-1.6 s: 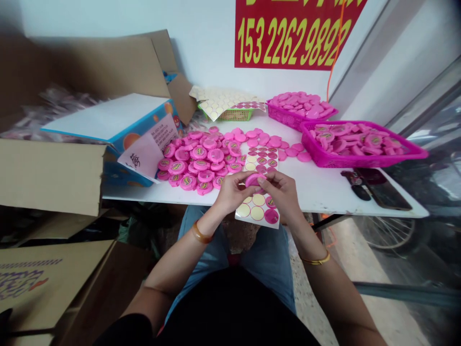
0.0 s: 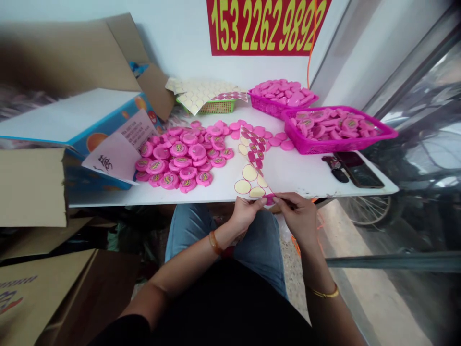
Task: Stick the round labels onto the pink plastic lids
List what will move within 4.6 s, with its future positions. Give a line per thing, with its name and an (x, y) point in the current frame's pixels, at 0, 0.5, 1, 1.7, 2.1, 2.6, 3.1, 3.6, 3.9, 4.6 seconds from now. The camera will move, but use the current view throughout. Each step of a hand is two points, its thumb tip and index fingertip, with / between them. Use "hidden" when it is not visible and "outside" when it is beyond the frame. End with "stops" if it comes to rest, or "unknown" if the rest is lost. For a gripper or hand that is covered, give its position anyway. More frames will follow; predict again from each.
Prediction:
pink plastic lid: (287, 145) (287, 145) (287, 140) (286, 134) (246, 152) (235, 169) (227, 173) (234, 171) (236, 183) (232, 174)
round pink label: (270, 199) (266, 200) (260, 193) (289, 168) (271, 164) (256, 172) (250, 169) (241, 171) (242, 161) (240, 168)
left hand: (271, 200)/(266, 194) (246, 184)/(243, 182) unknown
right hand: (276, 198)/(273, 194) (274, 200)/(269, 196) (267, 196)/(263, 196) (297, 173)/(293, 175) (281, 168)/(278, 168) (262, 174)/(264, 166) (260, 174)/(263, 169) (241, 175)/(262, 151) (243, 179)/(251, 145) (250, 170)/(250, 156)

